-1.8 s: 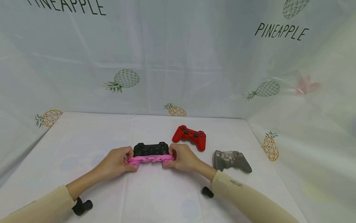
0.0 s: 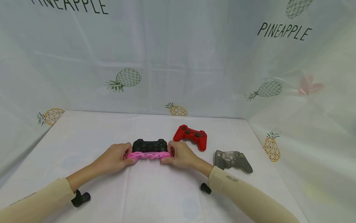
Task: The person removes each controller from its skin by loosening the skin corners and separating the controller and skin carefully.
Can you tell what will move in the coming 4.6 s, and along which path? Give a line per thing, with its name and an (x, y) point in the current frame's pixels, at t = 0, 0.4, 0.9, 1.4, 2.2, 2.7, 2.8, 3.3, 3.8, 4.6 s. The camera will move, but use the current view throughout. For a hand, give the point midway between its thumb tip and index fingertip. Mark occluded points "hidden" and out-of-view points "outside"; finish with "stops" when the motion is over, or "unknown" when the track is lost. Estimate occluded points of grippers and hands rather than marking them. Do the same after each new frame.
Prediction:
pink silicone controller skin: (149, 155) (148, 152) (148, 153) (148, 154) (149, 154) (149, 154) (149, 154) (151, 159) (152, 160) (149, 166)
black game controller: (150, 146) (149, 143) (147, 139) (147, 139) (147, 137) stops
left hand: (131, 161) (131, 158) (137, 161) (137, 164) (138, 165) (140, 164) (140, 164) (138, 164) (134, 163) (138, 169)
right hand: (166, 160) (163, 158) (160, 155) (160, 153) (160, 151) (161, 150) (161, 150) (162, 157) (171, 163) (165, 165)

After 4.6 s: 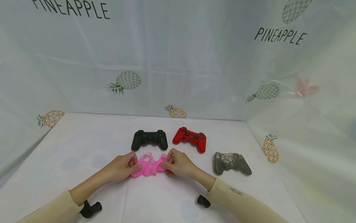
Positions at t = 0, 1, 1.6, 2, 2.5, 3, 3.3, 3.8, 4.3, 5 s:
pink silicone controller skin: (149, 167) (148, 169) (146, 167) (144, 170) (145, 172) (148, 175) stops
left hand: (137, 170) (134, 169) (130, 166) (130, 169) (128, 170) (130, 144) (131, 146) (143, 136) (178, 134) (184, 136)
right hand: (164, 166) (166, 166) (163, 163) (162, 167) (165, 168) (162, 140) (161, 140) (179, 134) (204, 138) (206, 141)

